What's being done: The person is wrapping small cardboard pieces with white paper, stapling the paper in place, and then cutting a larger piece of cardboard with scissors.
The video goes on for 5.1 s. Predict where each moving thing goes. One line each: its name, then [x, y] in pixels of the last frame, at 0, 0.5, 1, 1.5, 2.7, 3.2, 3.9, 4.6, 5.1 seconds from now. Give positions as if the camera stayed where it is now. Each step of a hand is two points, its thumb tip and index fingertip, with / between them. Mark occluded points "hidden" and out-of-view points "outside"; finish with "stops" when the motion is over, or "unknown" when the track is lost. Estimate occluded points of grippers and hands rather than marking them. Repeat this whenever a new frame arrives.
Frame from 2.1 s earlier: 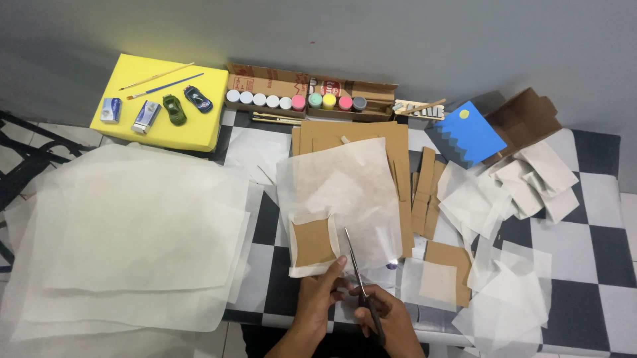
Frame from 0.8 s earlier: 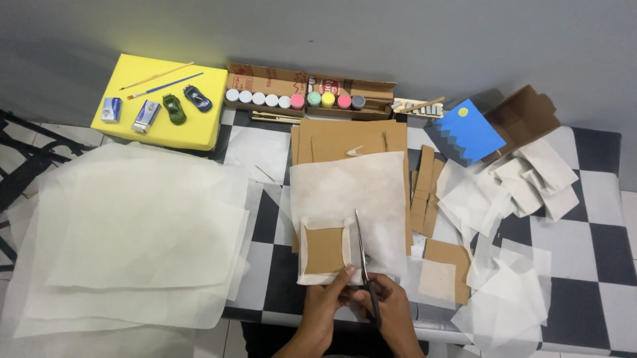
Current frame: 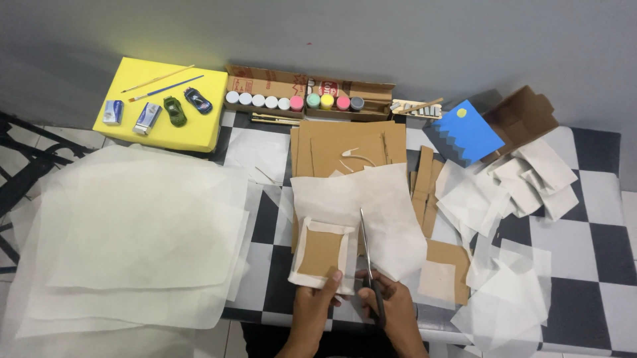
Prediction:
black-handled scissors: [370, 273] [393, 307] [428, 235] [435, 212] [355, 283] [356, 284] [353, 278] [355, 279] [358, 277]
paper-wrapped cardboard square: [321, 255] [299, 240] [360, 254] [340, 199] [302, 201] [299, 202] [300, 205] [303, 213] [305, 222]
thin white paper sheet: [373, 212] [356, 223] [355, 339] [377, 312] [376, 234] [379, 239] [374, 235] [378, 238] [371, 245]
left hand: [338, 272]/[334, 262] [305, 263]/[313, 266] [346, 267]/[344, 277] [355, 225]/[338, 197] [321, 216]/[306, 196] [318, 218]/[309, 201] [318, 221]/[305, 200] [322, 229]/[312, 209] [324, 238]/[314, 218]
right hand: [356, 287]/[357, 280] [428, 348]/[376, 331] [381, 262]/[396, 235] [389, 236]/[407, 209] [362, 324]/[328, 287] [360, 327]/[329, 288] [349, 322]/[332, 288] [337, 314]/[335, 290] [346, 318]/[336, 285]

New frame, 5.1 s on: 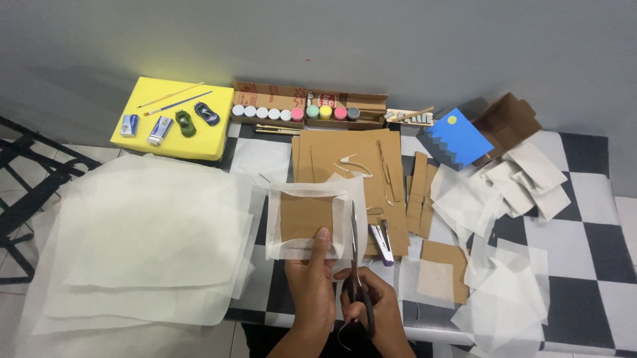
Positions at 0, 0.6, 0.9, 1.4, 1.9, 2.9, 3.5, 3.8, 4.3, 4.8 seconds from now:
black-handled scissors: [355, 268] [360, 264] [359, 259] [366, 239] [428, 239] [425, 232] stops
paper-wrapped cardboard square: [306, 219] [311, 224] [309, 225] [318, 228] [306, 221] [338, 219] [338, 221] [339, 221] [342, 225] [353, 211]
thin white paper sheet: [357, 214] [360, 212] [359, 209] [372, 203] [359, 227] stops
left hand: [322, 232]/[314, 216] [328, 235]/[314, 218] [327, 236]/[312, 218] [333, 241]/[316, 222] [317, 236]/[298, 212] [343, 236]/[337, 211] [355, 245]/[358, 241] [353, 244]/[345, 221] [358, 248]/[353, 220] [361, 248]/[352, 230]
right hand: [344, 307]/[336, 280] [355, 301]/[340, 274] [348, 294]/[342, 272] [358, 277]/[355, 262] [408, 250]/[426, 226] [383, 254]/[378, 247] [365, 242]/[376, 253] [388, 240]/[382, 245] [379, 236]/[381, 247] [382, 231]/[387, 246]

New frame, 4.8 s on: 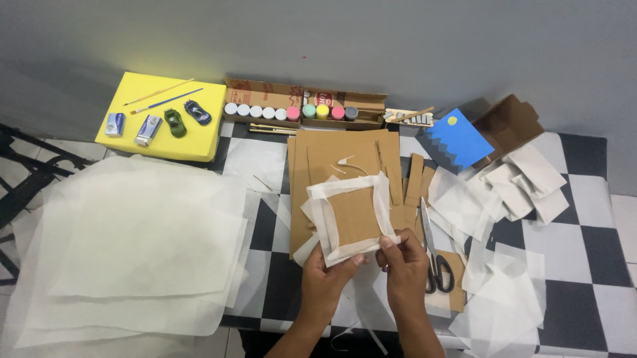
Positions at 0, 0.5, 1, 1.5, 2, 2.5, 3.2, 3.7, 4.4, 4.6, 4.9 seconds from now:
paper-wrapped cardboard square: [353, 218] [331, 206] [308, 200] [310, 201] [357, 208] [371, 214] [366, 213] [367, 218] [347, 212] stops
small purple stapler: hidden hidden hidden [409, 260] [409, 264] [405, 265] [400, 265] [404, 276] [394, 273] [402, 266] [407, 258]
thin white paper sheet: [366, 272] [366, 272] [333, 251] [333, 299] stops
left hand: [362, 257]/[352, 237] [337, 237]/[334, 236] [317, 232]/[317, 240] [318, 232]/[312, 218] [361, 244]/[356, 230] [376, 252]/[367, 231] [363, 246]/[359, 234] [386, 265]/[372, 235] [365, 247]/[354, 230] [368, 248]/[348, 223] [368, 246]/[345, 217]
right hand: [383, 239]/[388, 255] [416, 227]/[397, 231] [352, 265]/[367, 222] [403, 247]/[400, 227] [386, 253]/[387, 253] [383, 241]/[384, 249] [388, 250]/[390, 250] [390, 250]/[402, 267] [384, 275]/[396, 240] [384, 275]/[401, 246] [392, 265]/[405, 232]

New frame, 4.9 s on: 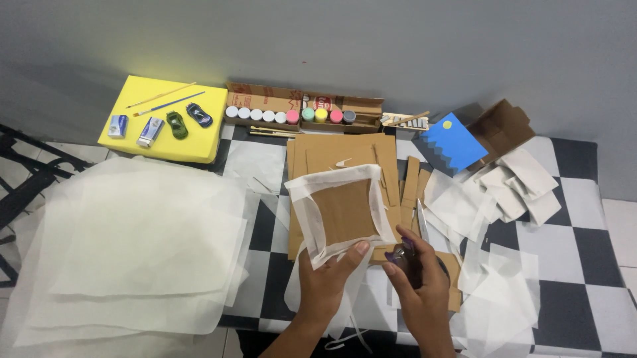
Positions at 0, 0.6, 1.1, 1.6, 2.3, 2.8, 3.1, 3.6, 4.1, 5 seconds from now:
paper-wrapped cardboard square: [342, 213] [347, 211] [337, 214] [348, 229] [358, 249] [330, 224] [339, 221] [385, 211] [365, 214] [380, 209]
small purple stapler: [402, 256] [420, 260] [397, 255] [386, 270] [396, 285] [389, 282] [400, 274] [414, 281] [393, 302] [410, 260]
left hand: [364, 243]/[341, 216] [371, 244]/[366, 227] [361, 244]/[349, 222] [370, 256]/[356, 236] [379, 278]/[355, 237] [360, 263]/[345, 225] [365, 259]/[363, 251] [343, 249]/[365, 263] [368, 249]/[369, 255] [361, 226]/[361, 212]
right hand: [387, 263]/[400, 230] [388, 254]/[397, 245] [387, 266]/[387, 229] [393, 277]/[383, 253] [388, 294]/[401, 260] [380, 293]/[401, 270] [371, 283]/[397, 257] [407, 251]/[427, 260] [373, 283]/[391, 273] [383, 249]/[390, 273]

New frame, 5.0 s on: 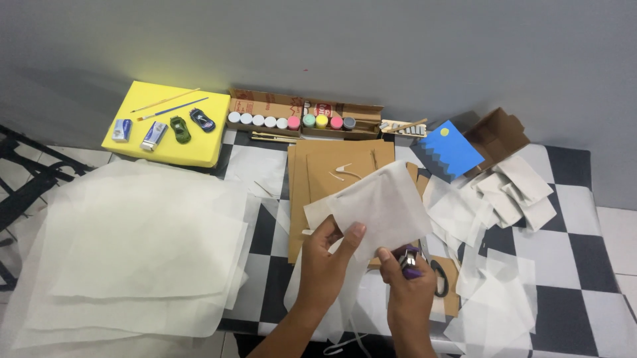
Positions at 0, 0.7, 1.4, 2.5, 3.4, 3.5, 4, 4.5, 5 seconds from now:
paper-wrapped cardboard square: [380, 211] [375, 225] [377, 220] [372, 211] [395, 209] [396, 211] [395, 206] [394, 209] [404, 216]
small purple stapler: [409, 262] [422, 258] [423, 261] [412, 264] [422, 261] [422, 262] [390, 263] stops
left hand: [362, 226]/[361, 213] [345, 218]/[345, 216] [369, 245]/[367, 228] [373, 243]/[363, 229] [381, 254]/[372, 256] [378, 249]/[369, 257] [371, 247]/[368, 247] [371, 250]/[367, 252] [376, 259]/[369, 262]
right hand: [382, 250]/[389, 273] [393, 251]/[396, 264] [390, 257]/[394, 232] [382, 250]/[388, 254] [393, 245]/[406, 272] [393, 247]/[402, 271] [388, 271]/[395, 256] [391, 270]/[389, 260] [389, 267]/[385, 270]

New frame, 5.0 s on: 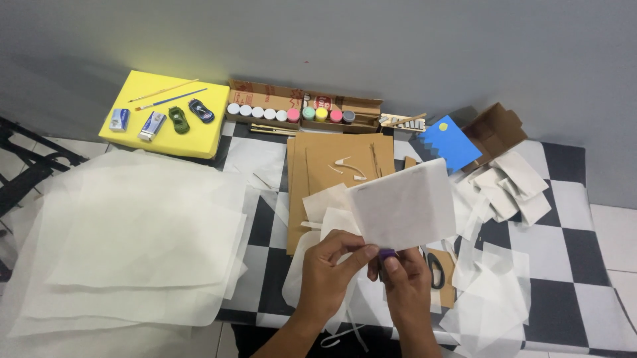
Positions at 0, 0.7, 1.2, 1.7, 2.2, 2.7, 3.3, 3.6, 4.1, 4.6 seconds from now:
paper-wrapped cardboard square: [403, 207] [380, 192] [392, 197] [400, 203] [396, 202] [395, 201] [392, 199] [368, 184] [358, 208] [354, 209]
small purple stapler: [387, 258] [396, 255] [390, 256] [390, 262] [389, 260] [387, 257] [382, 249] [420, 250] [414, 249] [420, 255]
left hand: [375, 249]/[368, 252] [361, 240]/[359, 238] [368, 246]/[367, 244] [375, 250]/[372, 248] [370, 250]/[373, 243] [369, 248]/[363, 239] [365, 243]/[364, 238] [348, 233]/[347, 228] [373, 241]/[359, 216] [374, 238]/[355, 214]
right hand: [388, 258]/[384, 261] [373, 261]/[397, 242] [392, 256]/[401, 237] [392, 261]/[391, 253] [392, 257]/[388, 252] [388, 253]/[381, 252] [384, 247]/[385, 245] [409, 245]/[399, 241] [381, 240]/[394, 259] [391, 238]/[394, 241]

